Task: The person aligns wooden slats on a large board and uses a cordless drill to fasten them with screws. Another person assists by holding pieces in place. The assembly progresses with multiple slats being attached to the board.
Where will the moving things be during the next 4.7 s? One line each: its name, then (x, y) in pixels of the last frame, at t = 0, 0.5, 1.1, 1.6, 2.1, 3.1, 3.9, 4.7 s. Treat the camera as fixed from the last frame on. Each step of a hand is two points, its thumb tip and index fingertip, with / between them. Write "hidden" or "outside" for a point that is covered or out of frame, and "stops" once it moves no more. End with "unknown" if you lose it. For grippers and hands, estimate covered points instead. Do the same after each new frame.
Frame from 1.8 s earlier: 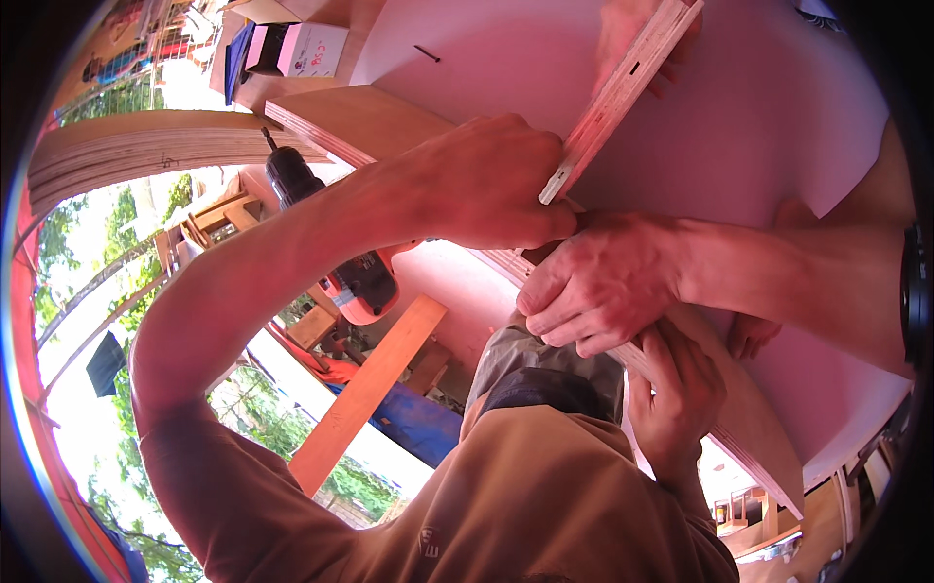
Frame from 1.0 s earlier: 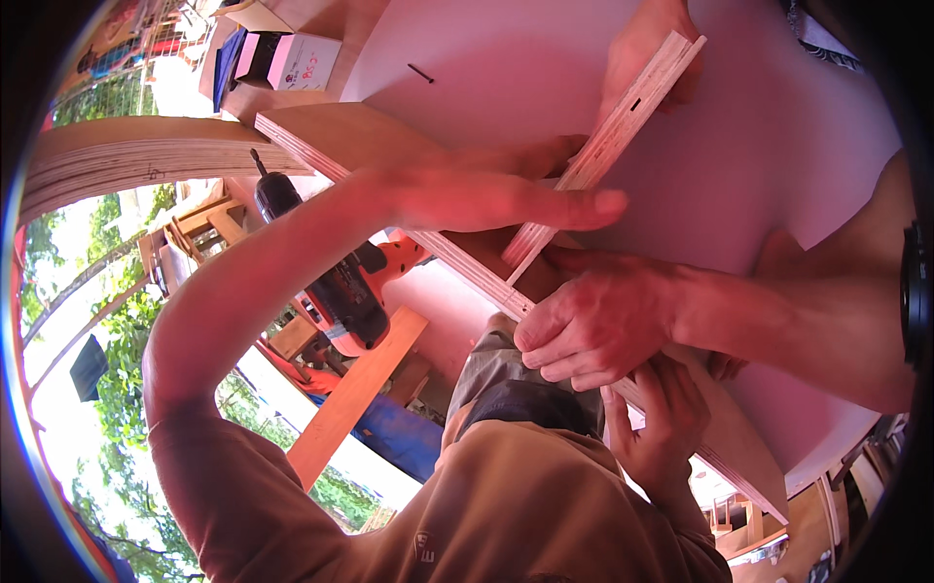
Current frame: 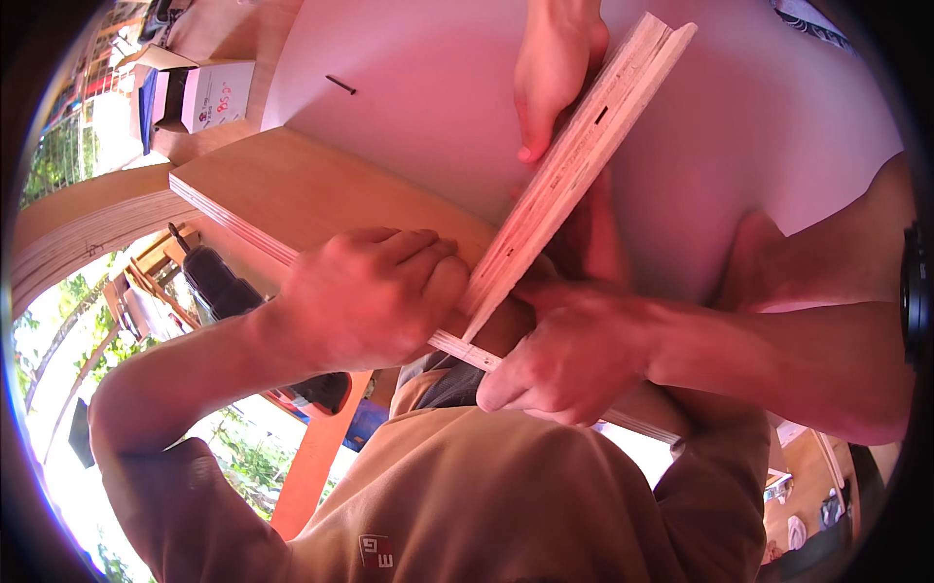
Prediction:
short notched plywood slat: (572, 168) (568, 163) (563, 162) (559, 160) (541, 159) (521, 162) (524, 164) (544, 154)
left hand: (451, 291)/(433, 272) (455, 293)/(435, 275) (453, 311)/(435, 276) (476, 344)/(437, 285) (473, 350)/(431, 286) (469, 349)/(424, 285) (470, 358)/(430, 282) (454, 351)/(418, 281)
right hand: (515, 365)/(483, 348) (526, 370)/(494, 356) (529, 368)/(495, 357) (517, 313)/(481, 305) (531, 367)/(500, 362) (554, 402)/(545, 384) (567, 400)/(562, 382) (540, 274)/(515, 304)

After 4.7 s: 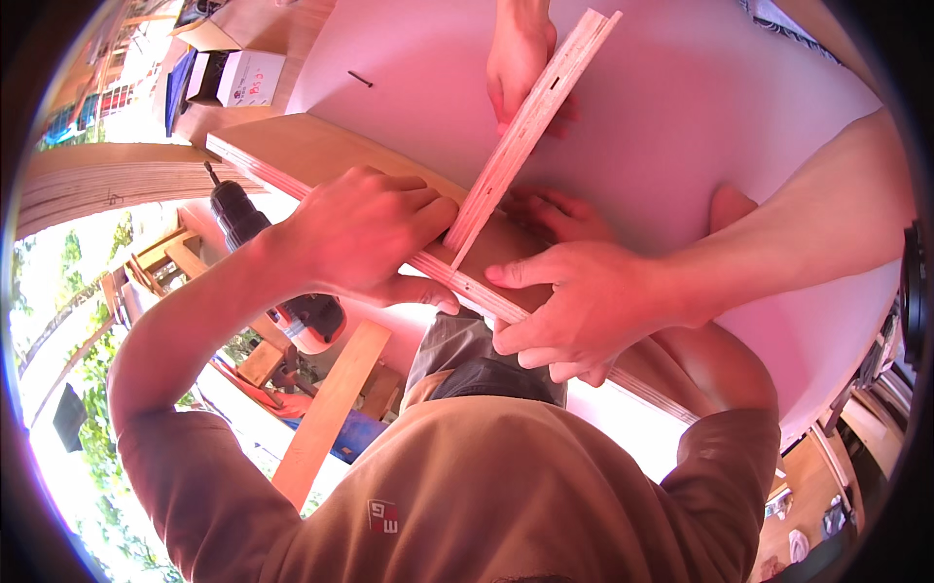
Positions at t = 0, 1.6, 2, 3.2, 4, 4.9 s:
orange and black cordless drill: (277, 277) (277, 277) (362, 223) (368, 397) (405, 353) (438, 320)
black screw: (360, 79) (377, 67) (351, 52) (386, 344) (453, 262) (477, 228)
short notched plywood slat: (528, 134) (580, 106) stops
left hand: (446, 295)/(418, 228) (254, 240)/(226, 216) (387, 261)/(327, 216) (382, 416)/(382, 400) (412, 370)/(424, 349) (443, 344)/(461, 322)
right hand: (526, 235)/(504, 267) (390, 67)/(401, 57) (359, 59)/(372, 48) (392, 348)/(383, 336) (449, 272)/(441, 274) (474, 237)/(463, 240)

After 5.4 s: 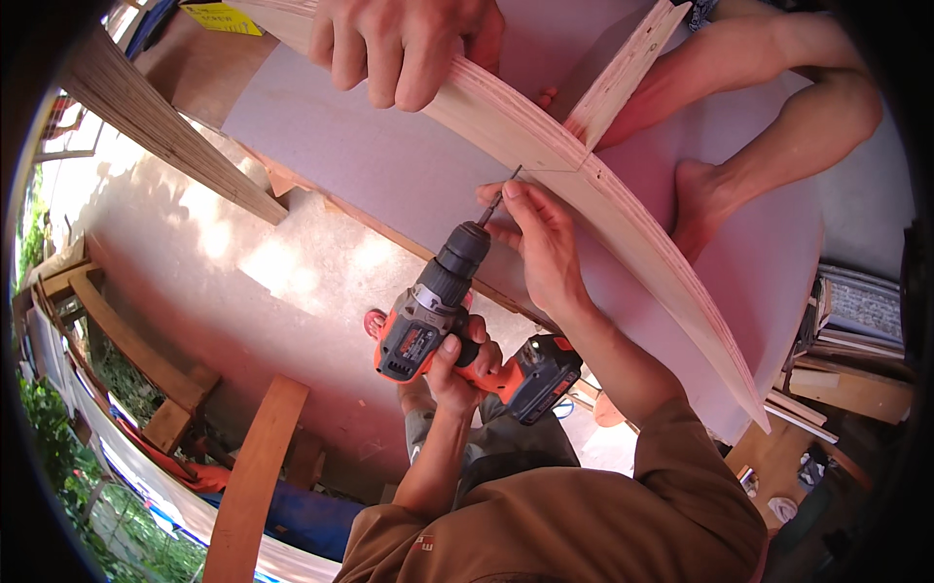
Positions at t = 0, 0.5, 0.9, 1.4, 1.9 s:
orange and black cordless drill: (430, 318) (429, 316) (425, 320) (409, 344) (407, 347)
left hand: (448, 345)/(466, 311) (444, 340)/(482, 327) (437, 350)/(468, 319) (411, 368)/(445, 330) (412, 365)/(447, 332)
right hand: (513, 184)/(486, 197) (634, 336)/(616, 292) (615, 116)/(567, 84) (602, 124)/(620, 119) (590, 146)/(605, 137)

